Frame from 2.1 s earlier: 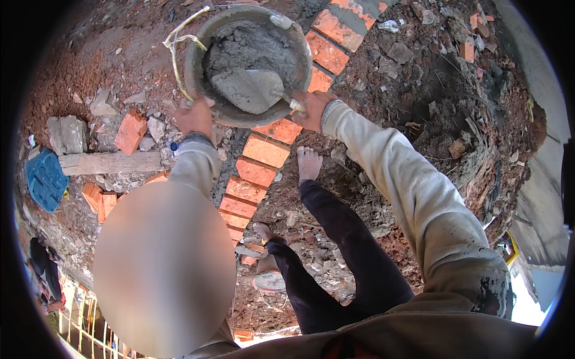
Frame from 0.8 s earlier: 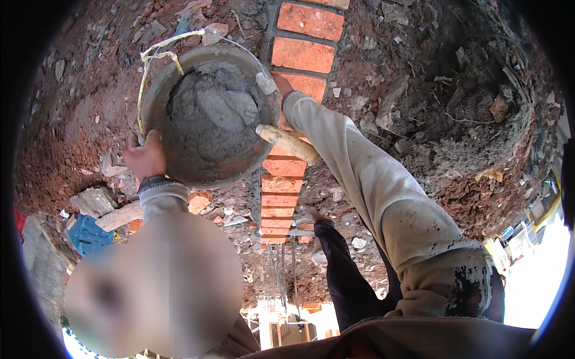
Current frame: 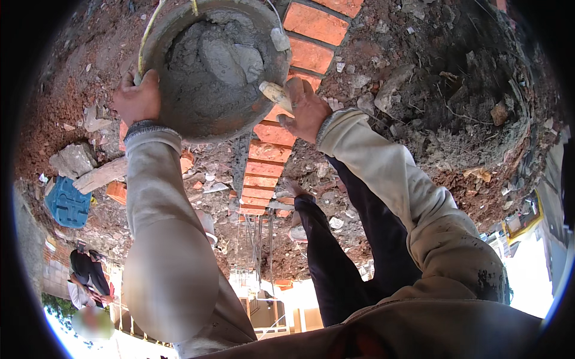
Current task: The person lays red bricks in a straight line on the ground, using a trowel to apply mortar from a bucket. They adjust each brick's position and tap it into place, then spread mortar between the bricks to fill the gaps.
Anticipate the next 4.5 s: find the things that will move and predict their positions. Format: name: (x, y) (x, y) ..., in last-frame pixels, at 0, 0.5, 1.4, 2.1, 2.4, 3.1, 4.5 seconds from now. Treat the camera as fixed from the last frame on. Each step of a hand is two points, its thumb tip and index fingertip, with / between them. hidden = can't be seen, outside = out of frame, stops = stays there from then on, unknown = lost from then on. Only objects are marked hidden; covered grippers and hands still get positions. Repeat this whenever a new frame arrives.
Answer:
wooden-handled steel trowel: (247, 70) (231, 93) outside outside outside outside outside
left hand: (149, 74)/(139, 74) (156, 67)/(148, 70) (152, 73)/(147, 73) (151, 77)/(138, 79) (152, 79)/(133, 82) (152, 78)/(148, 81) (151, 78)/(147, 80)
right hand: (283, 107)/(293, 83) (272, 122)/(265, 98) (394, 38)/(395, 13) (379, 32)/(379, 11) (378, 36)/(382, 15) (382, 37)/(388, 16) (378, 31)/(379, 10)

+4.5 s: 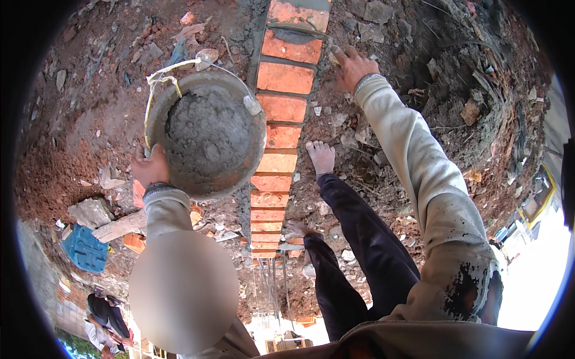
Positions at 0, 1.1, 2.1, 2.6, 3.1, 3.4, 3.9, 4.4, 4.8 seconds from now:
wooden-handled steel trowel: (314, 37) (308, 61) (309, 62) (308, 66) (311, 73) (313, 80) (314, 84) (313, 86) (296, 96)
left hand: (155, 144)/(152, 146) (151, 145)/(137, 144) (152, 140)/(146, 141) (154, 139)/(149, 137) (156, 139)/(149, 138) (155, 139)/(152, 138) (157, 137)/(148, 133) (155, 139)/(151, 136) (156, 139)/(146, 137)
right hand: (340, 71)/(337, 50) (315, 85)/(316, 86) (330, 100)/(329, 80) (327, 102)/(327, 82) (332, 109)/(333, 90) (330, 115)/(333, 96) (316, 116)/(324, 103) (313, 116)/(315, 108) (304, 118)/(310, 115)

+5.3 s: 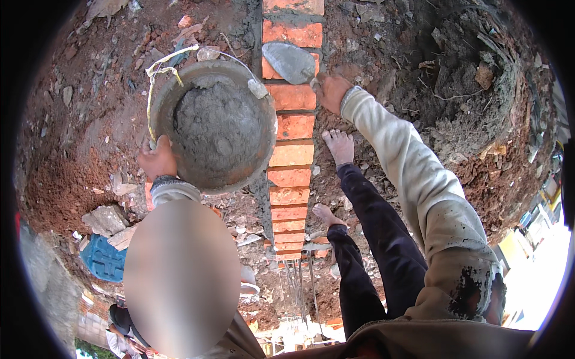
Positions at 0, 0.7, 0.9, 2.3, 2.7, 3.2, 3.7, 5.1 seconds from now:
wooden-handled steel trowel: (298, 69) (263, 116) (233, 128) (327, 75) (318, 96) (315, 86) (328, 61) (299, 57)
left hand: (163, 136)/(156, 134) (168, 133)/(163, 135) (172, 129)/(167, 132) (162, 137)/(150, 138) (160, 142)/(146, 145) (164, 136)/(157, 137) (162, 140)/(150, 142) (160, 144)/(147, 148)
right hand: (316, 87)/(322, 81) (306, 138)/(302, 121) (268, 157)/(261, 143) (339, 106)/(343, 97) (327, 119)/(322, 120) (316, 113)/(315, 121) (344, 59)/(335, 73) (298, 81)/(304, 84)

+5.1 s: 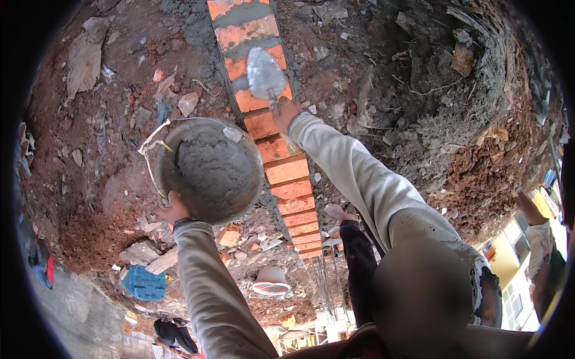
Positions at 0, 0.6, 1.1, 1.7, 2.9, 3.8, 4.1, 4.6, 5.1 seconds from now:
wooden-handled steel trowel: (269, 83) (297, 77) (298, 65) (302, 103) (238, 185) (288, 105) stops
left hand: (170, 191)/(161, 194) (171, 191)/(160, 195) (169, 190)/(158, 195) (165, 186)/(160, 185) (175, 180)/(168, 178) (173, 201)/(170, 197) (178, 208)/(176, 203) stops
right hand: (273, 108)/(281, 107) (307, 81)/(299, 95) (313, 63)/(309, 79) (316, 96)/(314, 110) (262, 191)/(260, 184) (321, 131)/(316, 114) (318, 129)/(313, 112) stops

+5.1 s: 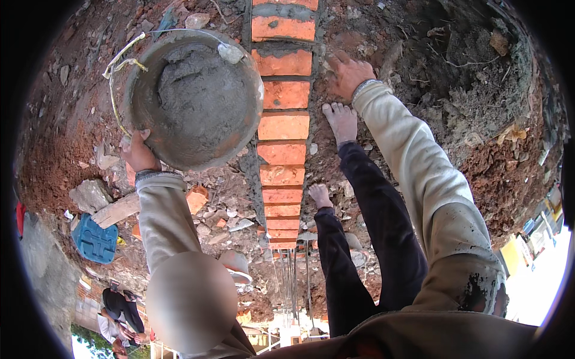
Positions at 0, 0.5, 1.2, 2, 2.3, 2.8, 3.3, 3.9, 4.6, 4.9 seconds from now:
gray mortar bucket: (193, 100) (193, 99) (192, 99) (191, 97) (193, 95) (192, 96) (194, 96) (194, 99) (197, 102) (174, 174)
wooden-handled steel trowel: (304, 44) (298, 44) (292, 70) (309, 44) (307, 48) (333, 59) (295, 68) (304, 76) (373, 125) (380, 146)
left hand: (141, 132)/(142, 130) (142, 130)/(141, 127) (139, 131)/(142, 127) (141, 127)/(141, 125) (141, 125)/(141, 123) (140, 126)/(141, 124) (142, 127)/(143, 125) (144, 131)/(144, 127) (151, 142)/(148, 133) (145, 213)/(143, 208)
right hand: (330, 80)/(330, 60) (321, 80)/(320, 63) (309, 109)/(311, 91) (330, 80)/(330, 61) (329, 84)/(328, 65) (337, 87)/(339, 83) (298, 99)/(302, 98) (331, 109)/(329, 86) (388, 167)/(391, 147) (400, 178)/(398, 167)

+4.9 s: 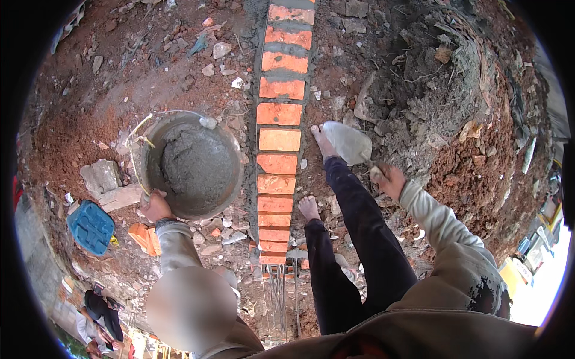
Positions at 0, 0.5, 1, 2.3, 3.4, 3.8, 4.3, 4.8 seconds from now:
gray mortar bucket: (189, 165) (198, 188) (204, 180) (223, 254) (263, 252) (240, 234) (200, 240) (218, 235)
wooden-handled steel trowel: (356, 151) (313, 113) (298, 169) (258, 245) (297, 258) (316, 184) (289, 93) (296, 91)
left hand: (157, 193)/(155, 190) (164, 207)/(161, 199) (169, 197)/(166, 193) (220, 270)/(220, 270) (258, 272)/(256, 271) (229, 262)/(225, 258) (213, 262)/(213, 261) (237, 248)/(239, 246)
right hand: (373, 175)/(372, 168) (325, 113)/(321, 125) (314, 192)/(311, 187) (281, 252)/(273, 241) (320, 263)/(311, 252) (345, 191)/(339, 186) (316, 114)/(312, 98) (322, 115)/(319, 100)

